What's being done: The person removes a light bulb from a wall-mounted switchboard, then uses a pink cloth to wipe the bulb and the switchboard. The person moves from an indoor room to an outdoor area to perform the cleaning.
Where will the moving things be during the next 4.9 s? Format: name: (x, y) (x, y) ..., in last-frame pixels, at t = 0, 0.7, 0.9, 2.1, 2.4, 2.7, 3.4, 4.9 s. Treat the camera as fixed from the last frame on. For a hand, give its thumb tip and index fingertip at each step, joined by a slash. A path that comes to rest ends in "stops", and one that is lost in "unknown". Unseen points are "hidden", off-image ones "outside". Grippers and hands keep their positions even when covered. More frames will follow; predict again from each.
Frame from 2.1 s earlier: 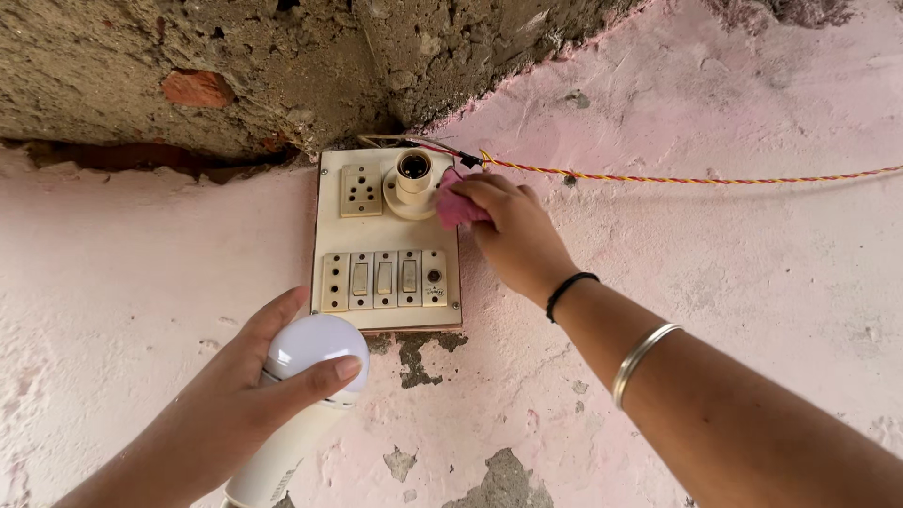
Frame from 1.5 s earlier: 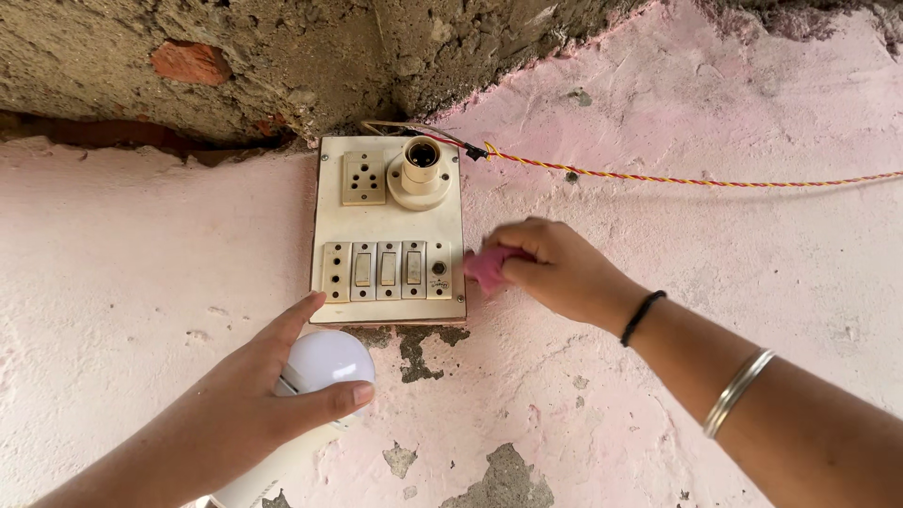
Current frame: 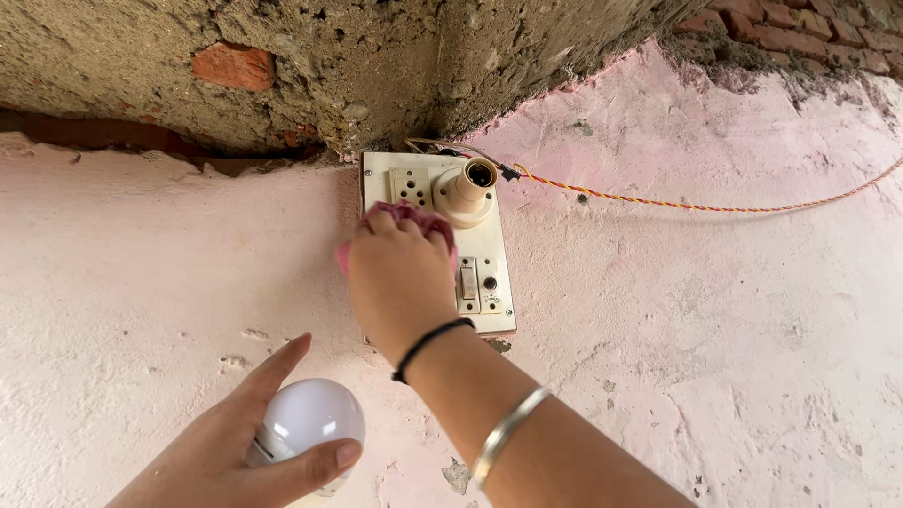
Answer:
white LED light bulb: (309, 433) (284, 434) (291, 449) (256, 470) (259, 467) (260, 484) (348, 444) (395, 435)
pink cloth: (409, 229) (389, 175) (399, 221) (280, 322) (359, 193) (353, 273) (448, 320) (504, 316)
left hand: (342, 441)/(291, 353) (319, 445)/(268, 349) (332, 457)/(276, 362) (291, 472)/(229, 385) (298, 469)/(231, 381) (291, 487)/(233, 402) (384, 435)/(328, 364) (446, 416)/(374, 338)
right hand: (363, 263)/(365, 248) (335, 211)/(340, 193) (343, 269)/(350, 227) (294, 327)/(292, 314) (331, 229)/(334, 195) (343, 337)/(352, 285) (444, 375)/(440, 307) (516, 355)/(502, 320)

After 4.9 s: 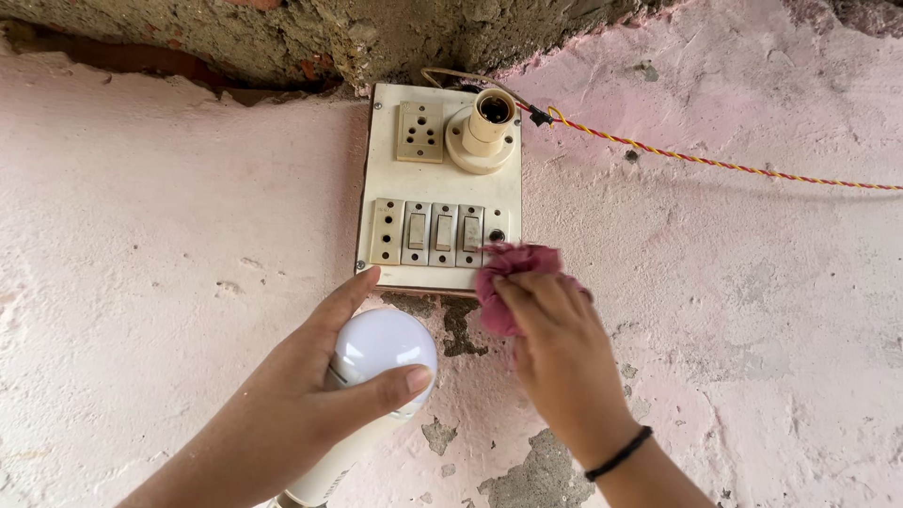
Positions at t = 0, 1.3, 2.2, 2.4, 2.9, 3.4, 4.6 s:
white LED light bulb: (367, 385) (363, 389) (368, 395) (383, 381) (383, 395) (382, 374) (382, 391)
pink cloth: (511, 279) (468, 252) (462, 329) (511, 244) (501, 303) (450, 255) (542, 348)
left hand: (417, 374)/(366, 285) (413, 388)/(374, 300) (415, 393)/(371, 306) (431, 378)/(386, 295) (434, 388)/(383, 304) (431, 368)/(378, 284) (415, 397)/(372, 310)
right hand: (520, 323)/(507, 282) (452, 323)/(431, 247) (467, 372)/(436, 335) (510, 276)/(493, 219) (507, 334)/(478, 306) (457, 282)/(410, 222) (460, 303)/(469, 216)

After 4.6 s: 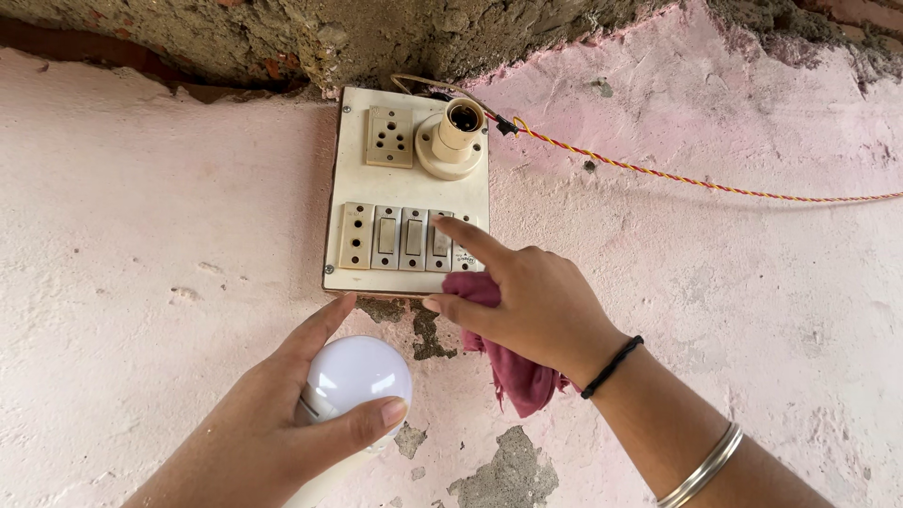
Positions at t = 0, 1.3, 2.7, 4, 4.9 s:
white LED light bulb: (350, 398) (355, 365) (340, 362) (328, 356) (337, 325)
pink cloth: (508, 350) (383, 182) (535, 290) (488, 209) (506, 219)
left hand: (384, 403)/(339, 316) (403, 368)/(353, 279) (377, 373)/(325, 288) (363, 362)/(310, 277) (374, 332)/(318, 257)
right hand: (429, 308)/(437, 222) (406, 214)/(372, 203) (548, 271)/(511, 244) (504, 180)/(492, 139) (526, 196)/(500, 159)

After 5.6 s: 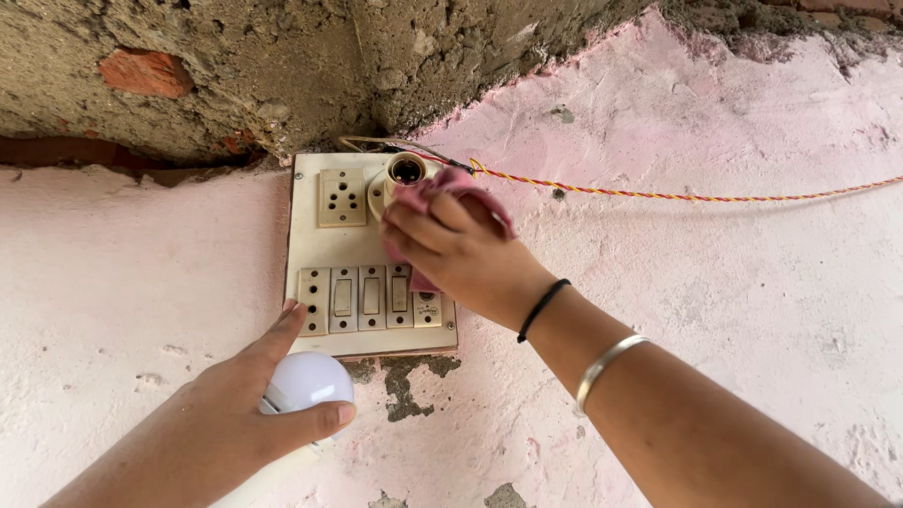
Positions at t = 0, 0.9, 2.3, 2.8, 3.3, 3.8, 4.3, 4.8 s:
white LED light bulb: (303, 395) (309, 399) (301, 400) (231, 441) (198, 485) outside outside (310, 460)
pink cloth: (444, 219) (350, 200) (312, 222) (284, 261) (288, 351) (294, 263) (369, 360) (571, 298)
left hand: (341, 410)/(283, 326) (350, 415)/(283, 322) (346, 417)/(297, 302) (270, 441)/(218, 358) (239, 488)/(192, 391) outside/(173, 418) (240, 498)/(213, 400) (363, 424)/(315, 344)
right hand: (431, 267)/(385, 234) (359, 249)/(382, 253) (299, 214)/(302, 191) (263, 240)/(261, 172) (265, 363)/(299, 351) (280, 309)/(289, 286) (389, 384)/(347, 347) (571, 266)/(565, 229)

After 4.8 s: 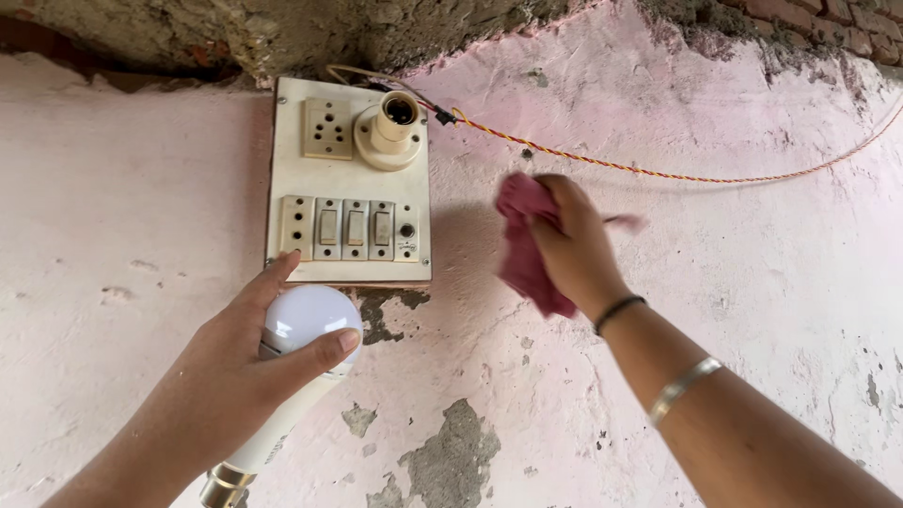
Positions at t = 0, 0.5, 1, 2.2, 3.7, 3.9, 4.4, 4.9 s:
pink cloth: (529, 247) (441, 300) (411, 239) (411, 215) (468, 305) (450, 253) (442, 260) (449, 252)
left hand: (349, 338)/(294, 269) (336, 370)/(260, 279) (331, 383)/(261, 294) (320, 395)/(271, 296) (316, 395)/(269, 293) (313, 399)/(266, 303) stops
right hand: (532, 219)/(530, 186) (444, 292)/(428, 247) (401, 241)/(383, 209) (414, 202)/(380, 203) (480, 306)/(465, 252) (462, 255)/(450, 192) (451, 261)/(421, 212) (466, 261)/(428, 219)

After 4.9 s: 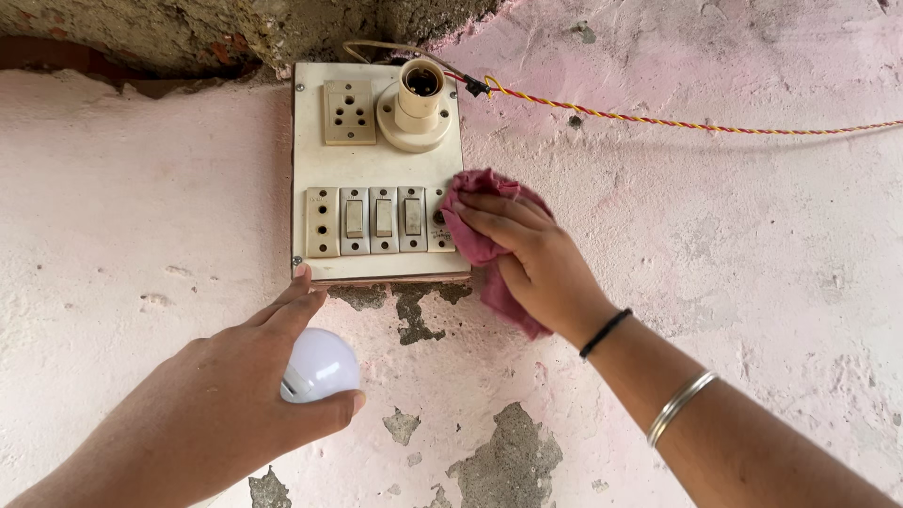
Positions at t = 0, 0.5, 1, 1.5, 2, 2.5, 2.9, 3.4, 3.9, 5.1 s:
white LED light bulb: (319, 368) (318, 368) (319, 372) (314, 369) (322, 367) (325, 370) (309, 373) (260, 397) (220, 425) (267, 505)
pink cloth: (487, 240) (491, 249) (442, 181) (367, 173) (343, 145) (354, 161) (523, 245) (383, 280) (483, 290) (413, 443)
left hand: (346, 403)/(292, 304) (351, 403)/(297, 291) (347, 415)/(298, 306) (347, 411)/(302, 299) (342, 411)/(306, 301) (353, 401)/(309, 295) (373, 392)/(314, 281) (335, 388)/(251, 325) (286, 407)/(204, 358) (314, 489)/(272, 419)
right hand: (507, 249)/(460, 205) (509, 253)/(463, 207) (446, 193)/(405, 178) (387, 202)/(352, 193) (334, 210)/(294, 197) (382, 188)/(331, 173) (523, 245)/(473, 202) (358, 327)/(343, 258) (465, 300)/(445, 259) (406, 397)/(411, 342)

